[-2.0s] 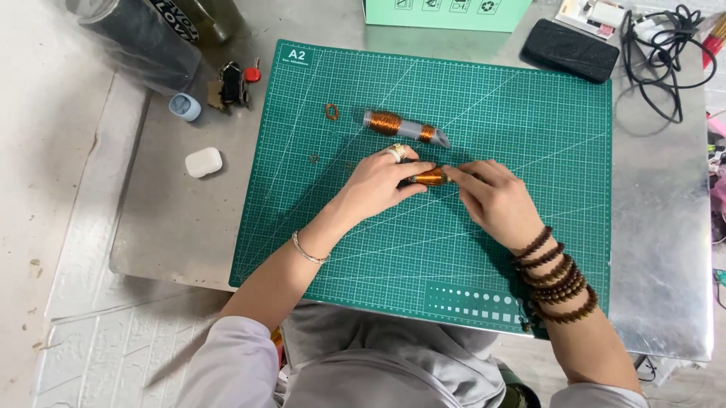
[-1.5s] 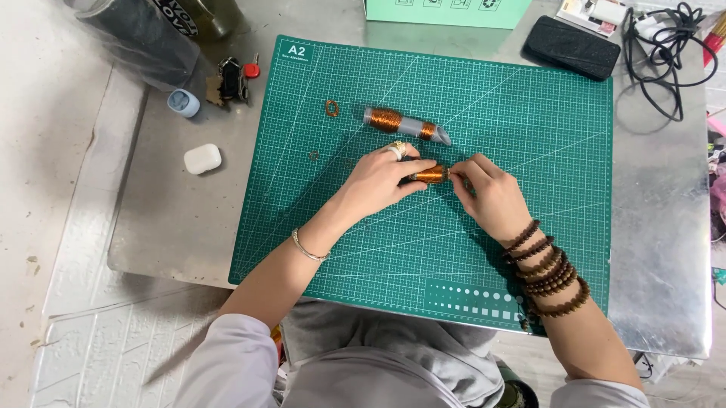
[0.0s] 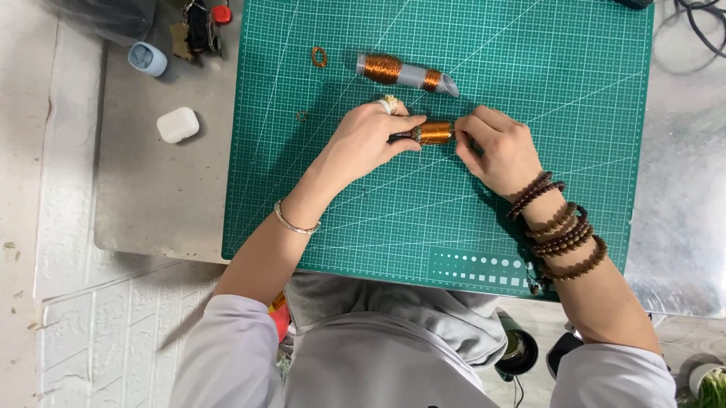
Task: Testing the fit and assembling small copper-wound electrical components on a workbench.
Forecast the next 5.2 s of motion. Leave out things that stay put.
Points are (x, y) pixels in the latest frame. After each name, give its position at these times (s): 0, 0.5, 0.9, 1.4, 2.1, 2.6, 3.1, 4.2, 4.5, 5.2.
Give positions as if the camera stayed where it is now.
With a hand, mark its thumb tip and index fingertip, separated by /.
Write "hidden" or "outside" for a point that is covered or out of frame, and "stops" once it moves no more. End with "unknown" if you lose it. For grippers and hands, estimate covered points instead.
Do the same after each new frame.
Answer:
copper-wound rotor with dark tip: (432, 133) (432, 132) (433, 133) (432, 133) (435, 132) (438, 129) (441, 132) (449, 145) stops
left hand: (419, 148)/(421, 125) (419, 148)/(421, 125) (418, 149)/(420, 125) (418, 148)/(419, 126) (427, 142)/(427, 131) (426, 135)/(425, 134) (426, 137)/(433, 121) (441, 143)/(443, 139) (445, 151)/(445, 146) (452, 143)/(417, 164)
right hand: (460, 127)/(458, 135) (461, 128)/(459, 135) (462, 129)/(461, 136) (461, 130)/(460, 137) (463, 131)/(462, 137) (463, 137)/(463, 141) (463, 141)/(463, 142) (438, 156)/(449, 141) (438, 153)/(451, 142) (437, 142)/(441, 128)

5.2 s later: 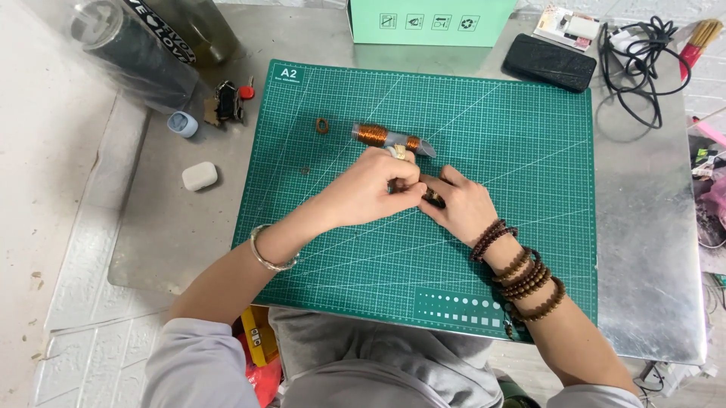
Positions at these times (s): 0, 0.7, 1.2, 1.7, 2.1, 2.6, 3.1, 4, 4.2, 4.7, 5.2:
copper-wound rotor with dark tip: (429, 194) (441, 177) (445, 171) (466, 180) (451, 181) (420, 178) (418, 177) (413, 190) stops
thin copper wire strand: hidden hidden hidden (499, 181) (499, 178) (516, 158) (541, 156) hidden hidden hidden hidden
left hand: (423, 190)/(396, 206) (414, 185)/(396, 198) (428, 235)/(414, 245) (462, 189)/(468, 173) (453, 196)/(460, 164) (421, 192)/(430, 185) (423, 190)/(428, 187) (421, 200)/(421, 173) (417, 207)/(413, 181) stops
right hand: (418, 193)/(422, 182) (432, 186)/(453, 178) (458, 181)/(455, 183) (519, 153)/(509, 160) (537, 146)/(523, 158) (580, 129)/(573, 138) (679, 143)/(673, 141) (426, 194)/(427, 182) (428, 198)/(429, 194) (425, 203)/(430, 202) (431, 200)/(435, 199)

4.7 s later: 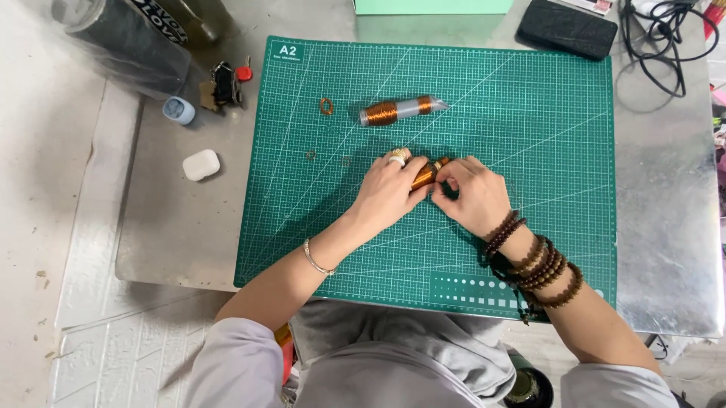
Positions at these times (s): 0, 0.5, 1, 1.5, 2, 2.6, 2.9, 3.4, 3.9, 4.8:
copper-wound rotor with dark tip: (424, 176) (426, 173) (426, 173) (423, 170) (411, 163) (385, 142) (365, 131) (342, 118) (342, 120) (423, 182)
thin copper wire strand: hidden hidden hidden hidden (465, 151) (484, 127) (485, 119) (486, 112) (510, 110) hidden
left hand: (425, 188)/(424, 162) (429, 186)/(423, 160) (432, 183)/(422, 161) (432, 182)/(421, 161) (422, 172)/(409, 151) (396, 148)/(379, 128) (377, 136)/(362, 121) (355, 123)/(339, 111) (358, 122)/(344, 112) (433, 193)/(422, 170)
right hand: (437, 185)/(442, 184) (443, 182)/(447, 180) (451, 174)/(457, 173) (465, 166)/(469, 166) (500, 142)/(504, 144) (553, 124)/(562, 129) (583, 117)/(590, 121) (608, 115)/(609, 117) (657, 112)/(652, 117) (445, 183)/(444, 184)

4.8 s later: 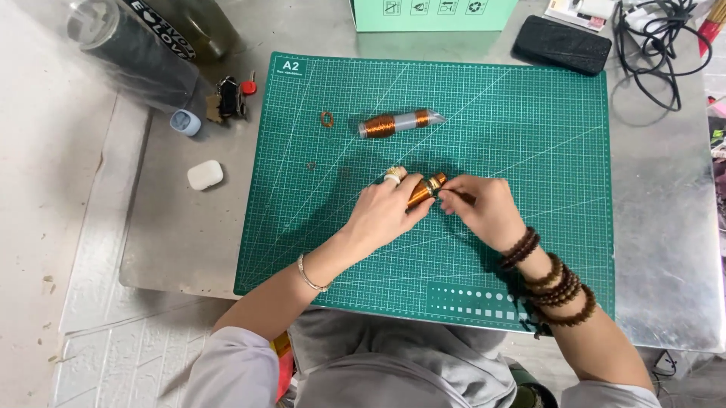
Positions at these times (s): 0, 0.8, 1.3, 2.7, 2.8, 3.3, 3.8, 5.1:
left hand: (431, 203)/(420, 180) (410, 201)/(410, 175) (400, 197)/(402, 175) (405, 191)/(406, 187) (406, 189)/(405, 183) (402, 191)/(401, 190) (410, 186)/(410, 186) (408, 203)/(405, 193)
right hand: (442, 193)/(441, 194) (442, 189)/(446, 185) (442, 184)/(443, 185) (441, 185)/(442, 187) (441, 186)/(441, 187) (428, 198)/(430, 180) (423, 198)/(426, 181) (417, 202)/(420, 188)

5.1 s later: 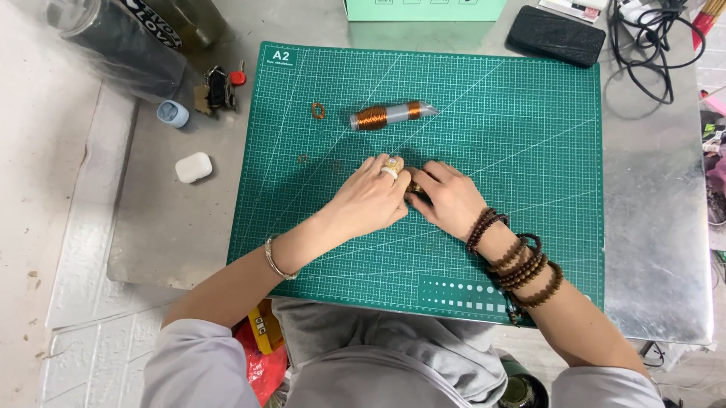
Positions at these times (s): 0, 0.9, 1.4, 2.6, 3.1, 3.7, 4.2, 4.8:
copper-wound rotor with dark tip: (413, 186) (406, 180) (402, 177) (417, 166) (409, 172) (390, 166) stops
thin copper wire strand: hidden hidden hidden (495, 162) (548, 139) (476, 156) (465, 175) (452, 170)
left hand: (399, 196)/(397, 186) (440, 215)/(418, 232) (446, 222)/(407, 217) (445, 174)/(439, 168) (428, 166)/(424, 171) (441, 168)/(450, 152) (460, 182)/(465, 172) (441, 173)/(447, 165)
right hand: (409, 195)/(412, 181) (423, 183)/(426, 181) (413, 187)/(419, 156) (529, 117)/(518, 134) (642, 101)/(620, 119) (485, 145)/(485, 153) (455, 174)/(458, 183) (458, 177)/(445, 182)

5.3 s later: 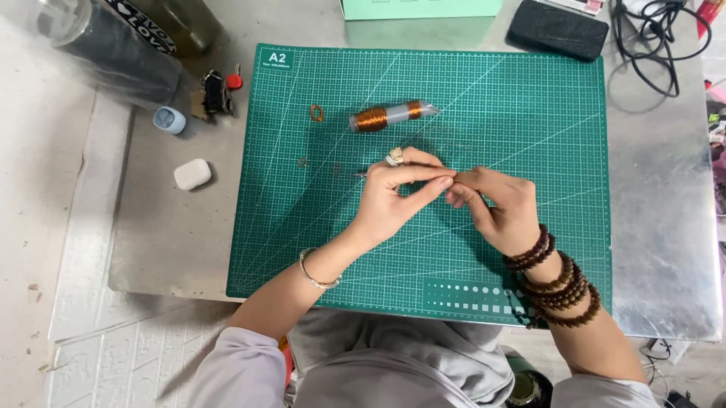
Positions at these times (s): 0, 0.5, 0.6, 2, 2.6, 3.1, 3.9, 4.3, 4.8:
thin copper wire strand: (456, 175) (461, 178) (459, 177) (452, 179) (453, 174) (453, 175) (500, 168) (472, 188) (456, 183)
left hand: (449, 179)/(454, 171) (446, 178)/(450, 172) (445, 177)/(451, 172) (447, 188)/(451, 176) (452, 188)/(449, 179) (450, 182)/(454, 183) (443, 199)/(441, 203) (453, 201)/(452, 208) (447, 194)/(450, 197)
right hand: (452, 183)/(443, 185) (491, 164)/(476, 155) (484, 169)/(470, 161) (449, 185)/(448, 183) (462, 172)/(457, 171) (460, 172)/(456, 172) (574, 131)/(567, 139) (611, 121)/(594, 130) (468, 182)/(462, 185)

